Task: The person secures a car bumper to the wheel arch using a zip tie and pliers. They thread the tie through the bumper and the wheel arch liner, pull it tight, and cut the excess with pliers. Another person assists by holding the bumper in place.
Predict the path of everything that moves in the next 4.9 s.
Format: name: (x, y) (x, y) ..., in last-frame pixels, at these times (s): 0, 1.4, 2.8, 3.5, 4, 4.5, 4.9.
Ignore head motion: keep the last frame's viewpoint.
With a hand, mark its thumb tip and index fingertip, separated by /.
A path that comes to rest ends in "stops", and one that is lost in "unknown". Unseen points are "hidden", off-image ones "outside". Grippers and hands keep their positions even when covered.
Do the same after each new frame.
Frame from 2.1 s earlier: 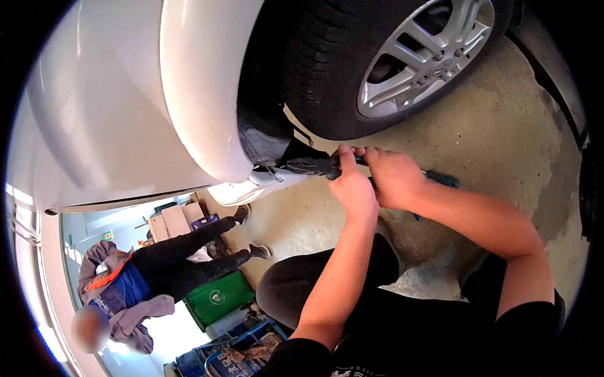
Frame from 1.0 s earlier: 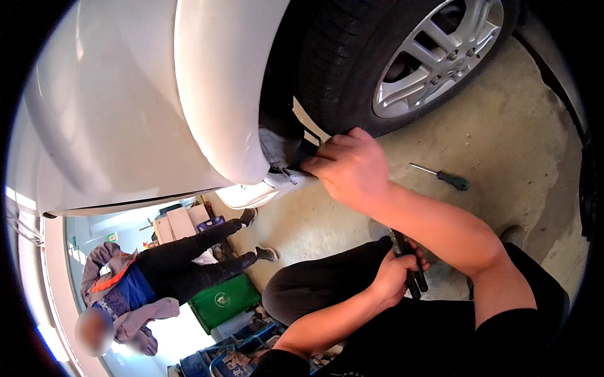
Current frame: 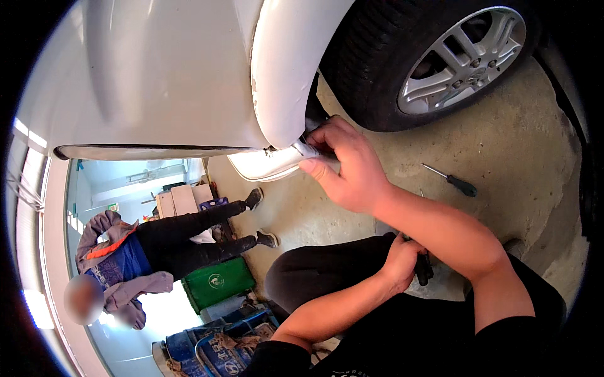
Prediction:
green-handled pliers: (421, 264) (421, 274) (360, 177) (356, 168) (329, 158) (312, 146) (306, 151)
white car bumper: (269, 163) (267, 164) (280, 178) stops
left hand: (425, 239)/(428, 233) (429, 245)/(431, 241) (383, 171)/(379, 163) (352, 187)/(346, 168) (333, 177)/(335, 172) (345, 176)/(346, 169) (328, 182)/(329, 167)
right hand: (303, 163)/(316, 148) (296, 160)/(312, 141) (398, 199)/(388, 169) (375, 186)/(369, 162) (348, 168)/(342, 145) (328, 162)/(321, 139) (325, 162)/(319, 138)

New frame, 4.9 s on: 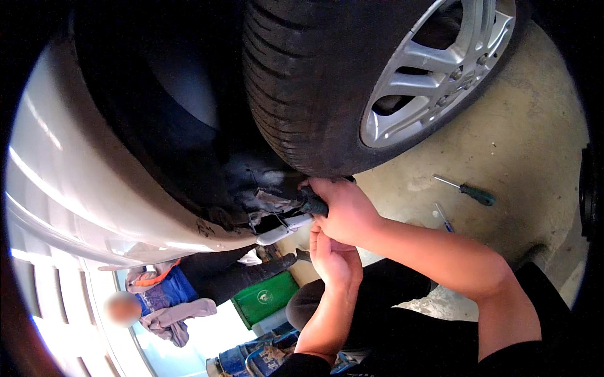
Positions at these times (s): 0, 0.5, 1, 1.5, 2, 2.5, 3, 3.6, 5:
green-handled pliers: (296, 203) (313, 196) (319, 204) (321, 204) (323, 204) (334, 202) (329, 207) (341, 196) (340, 186)
left hand: (323, 226)/(326, 209) (308, 232)/(309, 227) (321, 223)/(328, 207) (322, 222)/(328, 204) (315, 225)/(333, 193) (322, 204)/(354, 185) (326, 211)/(348, 189) (336, 200)/(359, 163) (355, 195)/(359, 182)
right hand: (316, 210)/(308, 188) (344, 219)/(345, 201) (355, 225)/(365, 211) (355, 222)/(366, 210) (356, 224)/(372, 214) (360, 231)/(367, 216) (389, 206)/(380, 191) (405, 218)/(406, 214) (368, 199)/(358, 172)

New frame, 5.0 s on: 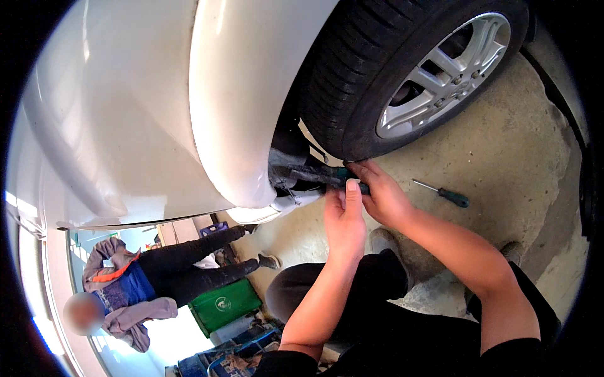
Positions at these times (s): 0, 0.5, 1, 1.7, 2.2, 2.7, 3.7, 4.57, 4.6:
green-handled pliers: (332, 176) (323, 181) (323, 184) (340, 190) (342, 184) (340, 183) (328, 181) stops
left hand: (351, 183)/(351, 174) (338, 186)/(345, 178) (340, 191)/(346, 184) (347, 202)/(363, 162) (347, 195)/(360, 158) (353, 187)/(358, 166) (333, 184)/(349, 174) (338, 187)/(347, 172) (338, 187)/(348, 172)
right hand: (358, 192)/(351, 164) (345, 191)/(341, 164) (346, 194)/(343, 173) (372, 199)/(375, 223) (379, 213)/(391, 166) (380, 192)/(378, 160) (356, 178)/(365, 154) (363, 174)/(366, 155) (364, 174)/(366, 155)

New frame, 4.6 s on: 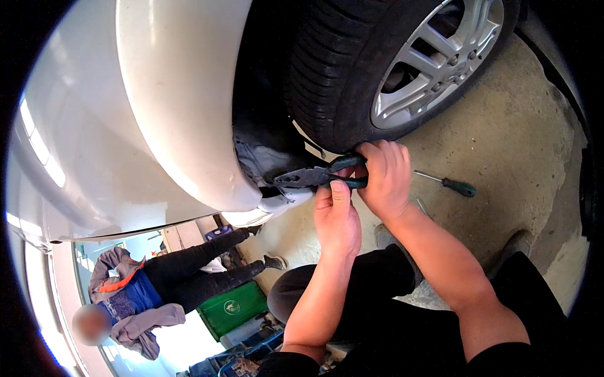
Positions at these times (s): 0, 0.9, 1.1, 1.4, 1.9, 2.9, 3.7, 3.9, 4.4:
green-handled pliers: (326, 176) (322, 177) (322, 177) (321, 179) (323, 180) (338, 188) (328, 178) stops
left hand: (335, 183)/(345, 166) (330, 182)/(338, 170) (328, 184)/(334, 169) (327, 185)/(334, 170) (334, 188)/(336, 175) (359, 178)/(355, 158) (339, 179)/(357, 158) (341, 178)/(357, 156) (337, 180)/(362, 154)
right hand: (362, 167)/(362, 146) (348, 174)/(363, 148) (346, 179)/(363, 149) (343, 181)/(360, 152) (355, 176)/(358, 158) (375, 204)/(374, 179) (366, 176)/(364, 145) (368, 172)/(364, 142) (381, 174)/(362, 143)

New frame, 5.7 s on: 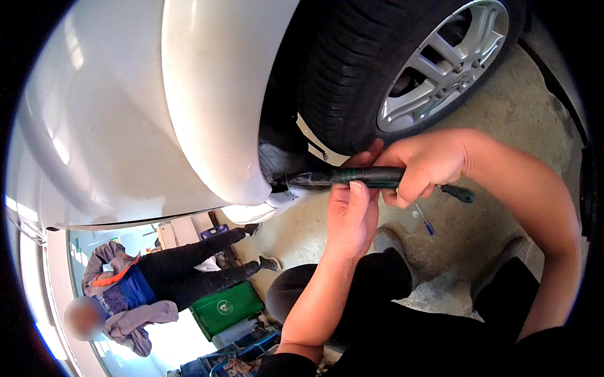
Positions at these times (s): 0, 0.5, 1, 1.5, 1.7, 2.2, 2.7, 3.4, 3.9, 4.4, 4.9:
green-handled pliers: (345, 177) (342, 175) (349, 173) (335, 185) (333, 185) (331, 182) (325, 183) (321, 185) (344, 169) (348, 172) (395, 186)
left hand: (354, 185)/(366, 149) (351, 179)/(363, 147) (365, 179)/(368, 150) (351, 184)/(350, 160) (352, 190)/(348, 165) (354, 192)/(352, 175) (347, 191)/(347, 172) (347, 193)/(339, 172) (363, 187)/(358, 164) (357, 169)/(366, 147) (340, 196)/(352, 191)
right hand: (407, 208)/(394, 202) (385, 189)/(399, 174) (392, 192)/(397, 183) (372, 206)/(353, 170) (365, 210)/(351, 174) (358, 202)/(356, 166) (355, 197)/(347, 161) (353, 202)/(346, 169) (377, 186)/(383, 176) (380, 188)/(388, 201) (429, 198)/(428, 185)

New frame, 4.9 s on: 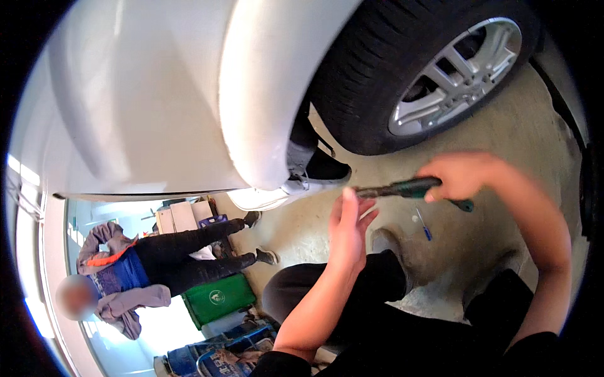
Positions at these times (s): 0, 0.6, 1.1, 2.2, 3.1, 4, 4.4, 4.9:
green-handled pliers: (396, 189) (430, 232) (442, 239) stops
white car bumper: (264, 197) (262, 189) (287, 194) (279, 199) (243, 192) (261, 182) (257, 178) (262, 172)
left hand: (345, 192)/(356, 190) (302, 179)/(229, 184) (263, 204)/(250, 187) (268, 209)/(247, 180) (308, 182)/(232, 185) (283, 193)/(260, 186) (273, 206)/(279, 193) (244, 202)/(264, 176)
right hand: (430, 203)/(430, 190) (435, 227)/(435, 221) (305, 211)/(305, 175) (286, 178)/(283, 162) (315, 176)/(324, 169) (329, 185)/(328, 167) (326, 180)/(328, 169) (324, 182)/(325, 169)

